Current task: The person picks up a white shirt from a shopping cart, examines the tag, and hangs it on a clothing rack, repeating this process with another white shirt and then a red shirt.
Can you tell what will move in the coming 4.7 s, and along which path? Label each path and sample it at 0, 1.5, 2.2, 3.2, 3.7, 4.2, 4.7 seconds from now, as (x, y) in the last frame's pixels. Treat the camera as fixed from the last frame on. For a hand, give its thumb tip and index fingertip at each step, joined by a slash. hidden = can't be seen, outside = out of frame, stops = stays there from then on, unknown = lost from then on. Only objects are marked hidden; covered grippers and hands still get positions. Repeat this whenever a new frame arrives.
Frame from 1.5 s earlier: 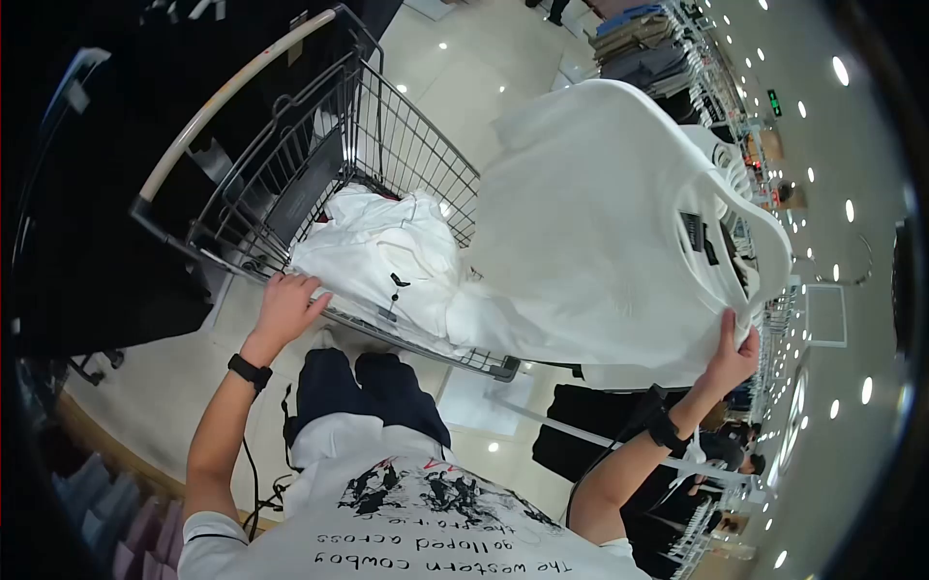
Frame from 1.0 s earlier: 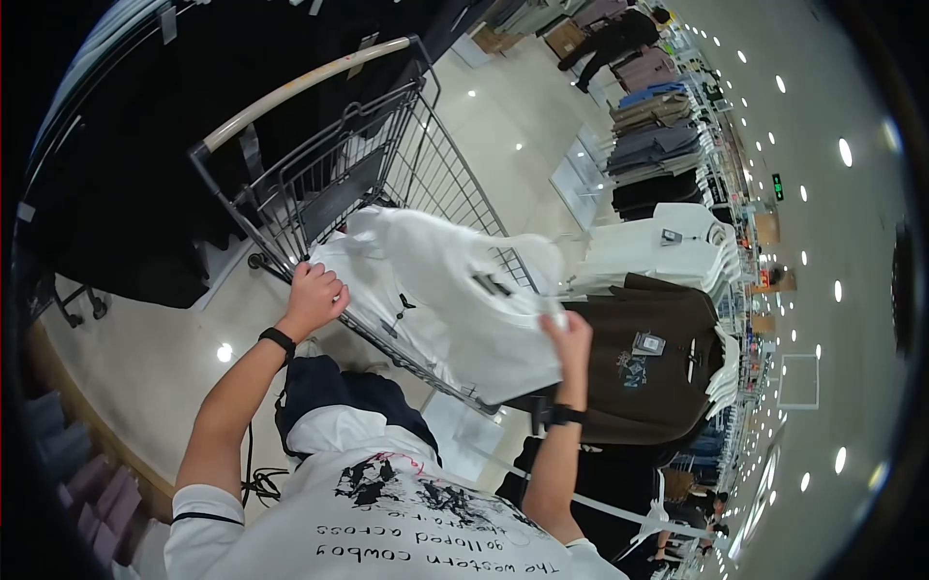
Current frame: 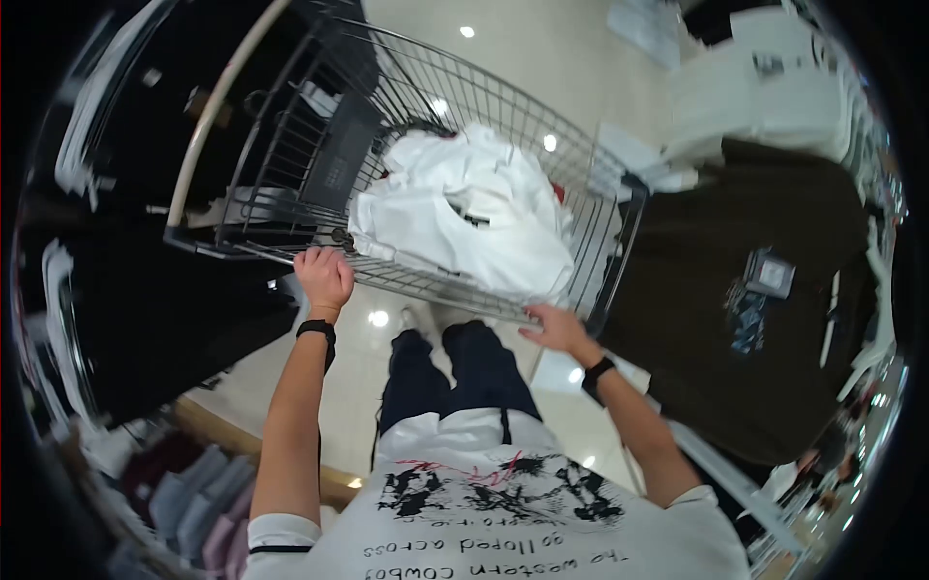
white T-shirt on hanger: (472, 232) (505, 207) (573, 219) outside outside outside outside
metal shopping cart: (414, 181) (429, 192) (424, 162) stops
left hand: (344, 260)/(342, 261) (449, 192)/(443, 170) (470, 148)/(452, 131) outside outside outside outside
right hand: (523, 330)/(527, 313) (536, 297)/(534, 287) (529, 314)/(542, 289) outside outside outside/(449, 578) outside

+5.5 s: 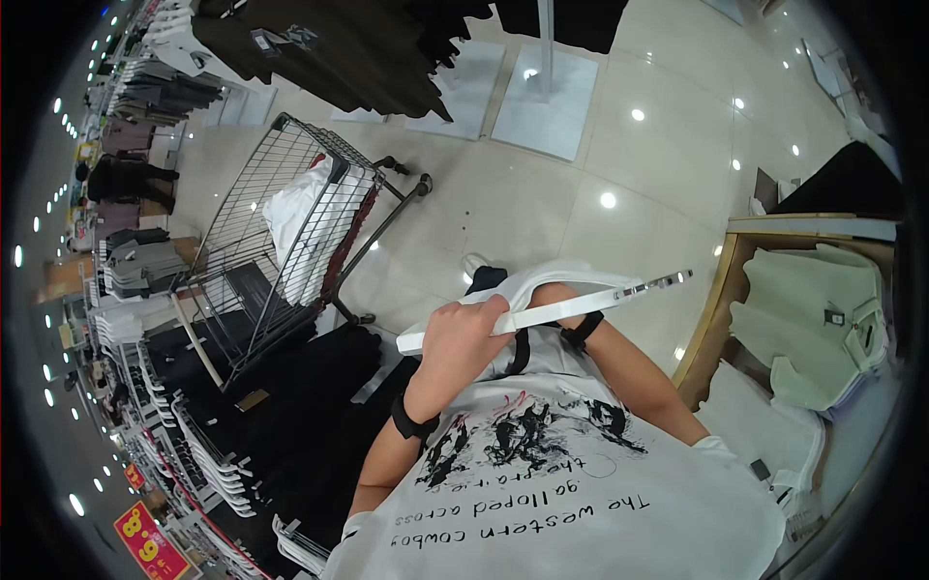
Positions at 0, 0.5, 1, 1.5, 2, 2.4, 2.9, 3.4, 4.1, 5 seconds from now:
white T-shirt on hanger: (544, 287) (461, 223) (384, 186) (438, 149) (508, 126) (508, 120) (436, 132) (337, 135) (321, 136) (297, 159)
left hand: (514, 330)/(502, 315) (440, 257)/(428, 246) (379, 218)/(369, 208) (400, 190)/(383, 188) (470, 167)/(447, 168) (465, 165)/(442, 166) (393, 177)/(371, 173) (303, 191)/(290, 187) (282, 190)/(273, 190) (271, 211)/(262, 210)
right hand: (514, 309)/(514, 294) (501, 253)/(499, 240) (447, 198)/(450, 188) (512, 165)/(524, 139) (602, 108)/(543, 135) (602, 94)/(537, 118) (543, 88)/(565, 33) (393, 170)/(395, 162) (351, 169)/(355, 140) (351, 184)/(334, 178)

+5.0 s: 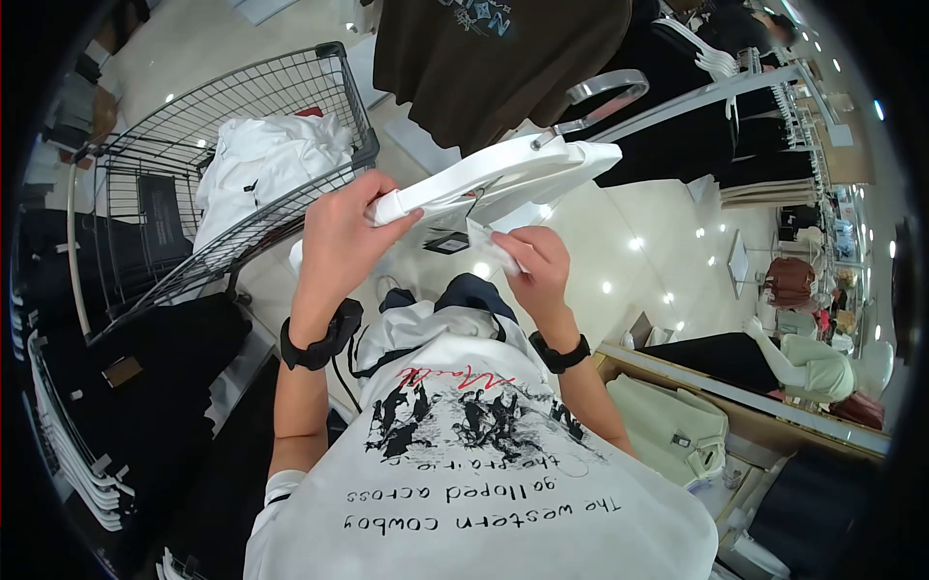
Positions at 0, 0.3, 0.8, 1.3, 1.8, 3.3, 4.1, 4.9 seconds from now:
white T-shirt on hanger: (486, 186) (489, 183) (456, 200) (450, 247) (457, 258) (669, 141) (658, 111) (686, 110)
left hand: (411, 215)/(391, 199) (420, 230)/(398, 214) (393, 242)/(371, 230) (413, 286)/(398, 272) (414, 278)/(400, 264) (749, 100)/(751, 85) (735, 63)/(735, 52) (409, 189)/(408, 183)
right hand: (503, 249)/(500, 235) (479, 239)/(483, 213) (494, 259)/(471, 266) (521, 143)/(466, 136) (490, 188)/(444, 194) (773, 173)/(778, 177) (757, 135)/(763, 139) (489, 169)/(483, 152)

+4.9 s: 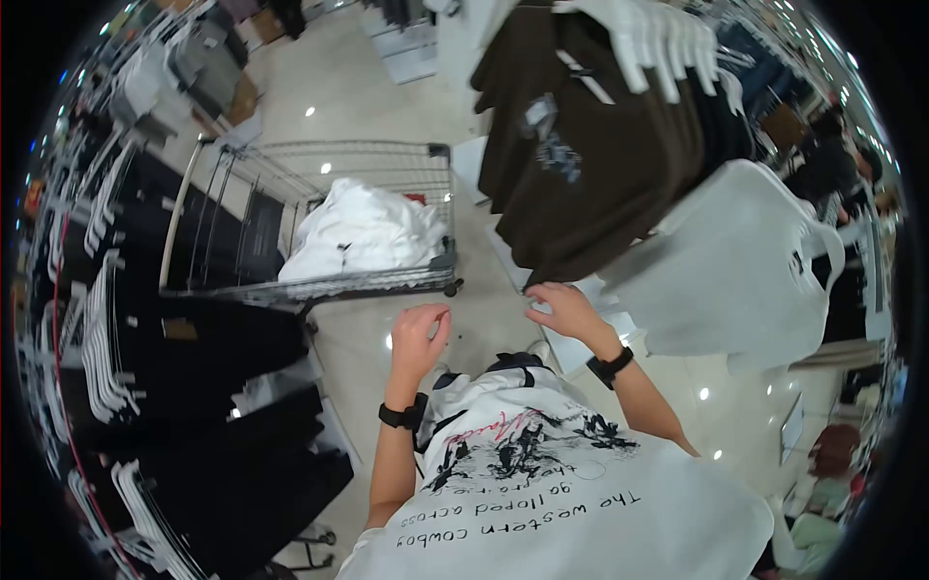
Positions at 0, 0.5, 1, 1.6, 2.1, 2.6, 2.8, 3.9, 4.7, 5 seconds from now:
white T-shirt on hanger: (359, 239) (359, 239) (347, 241) (319, 237) (291, 164) (418, 238) (526, 253) (719, 413) (608, 334) (534, 303)
left hand: (447, 318)/(447, 312) (317, 331)/(317, 329) (308, 319)/(308, 320) (297, 348)/(299, 347) (327, 375)/(325, 366) (533, 352)/(489, 276) (586, 338)/(564, 297) (714, 425)/(749, 435) (592, 338)/(595, 343) (490, 300)/(519, 298)
right hand: (529, 315)/(531, 298) (399, 277)/(403, 264) (369, 238)/(380, 228) (346, 227)/(367, 217) (372, 147)/(397, 140) (584, 283)/(615, 275) (674, 339)/(694, 334) (765, 415)/(773, 408) (688, 360)/(703, 357) (616, 339)/(634, 335)

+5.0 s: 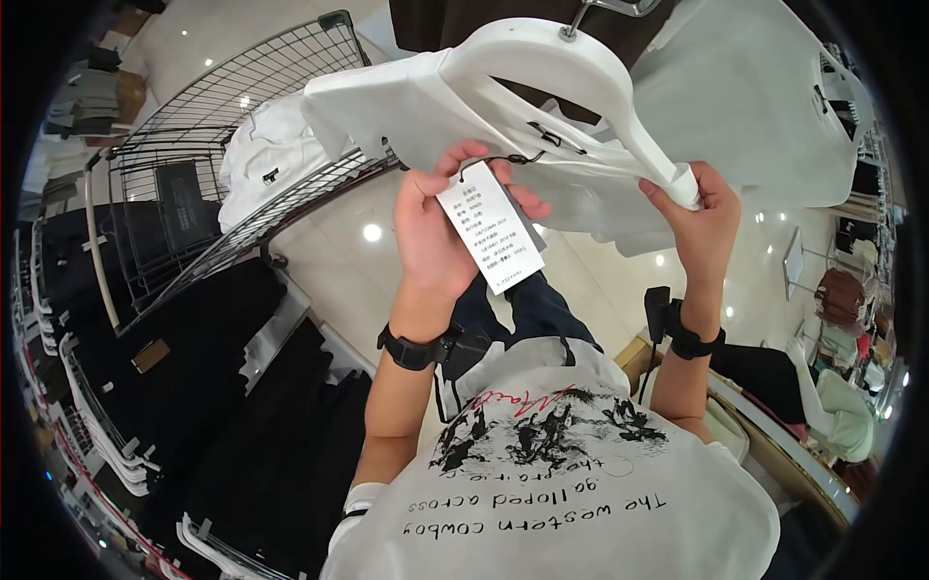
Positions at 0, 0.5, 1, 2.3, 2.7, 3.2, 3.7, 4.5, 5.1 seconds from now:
white T-shirt on hanger: (508, 152) (476, 137) (574, 254) (615, 295) (660, 261) (704, 195) (749, 138) (731, 131) (731, 131)
left hand: (438, 167)/(483, 150) (448, 176)/(497, 188) (701, 410)/(707, 392) (741, 395)/(741, 403) (728, 345)/(733, 336) (773, 256)/(783, 245) (772, 167)/(778, 148) (659, 180)/(662, 166) (292, 354)/(300, 348)
right hand: (642, 186)/(665, 177) (603, 293)/(649, 232) (711, 416)/(736, 381) (748, 426)/(769, 400) (783, 377)/(797, 363) (835, 364)/(840, 357) (869, 223)/(864, 218) (873, 239)/(872, 244) (306, 144)/(319, 134)

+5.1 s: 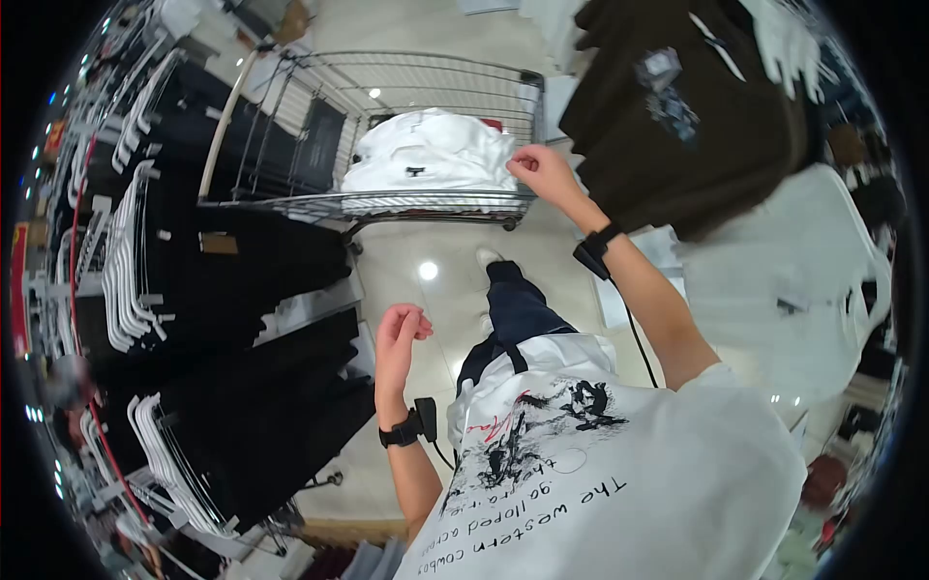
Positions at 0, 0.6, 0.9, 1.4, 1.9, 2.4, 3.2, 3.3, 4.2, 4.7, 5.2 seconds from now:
white embossed T-shirt on hanger: (428, 159) (414, 168) (415, 162) (401, 114) (611, 139) (731, 321) (715, 410) (673, 425) (633, 437) (615, 442) (621, 420)
left hand: (415, 313)/(423, 313) (361, 247)/(368, 247) (357, 221)/(365, 222) (339, 255)/(349, 254) (427, 207)/(422, 184) (651, 286)/(632, 239) (583, 408)/(561, 380) (605, 443)/(606, 418) (678, 456)/(650, 453) (657, 470)/(630, 474) (651, 426)/(636, 425)
right hand: (509, 168)/(516, 166) (452, 175)/(464, 165) (442, 162)/(459, 156) (454, 82)/(485, 88) (814, 219)/(817, 235) (835, 435)/(834, 432) (763, 442)/(776, 443) (720, 460)/(733, 459) (684, 477)/(692, 455) (660, 480)/(663, 464) (663, 462)/(668, 449)

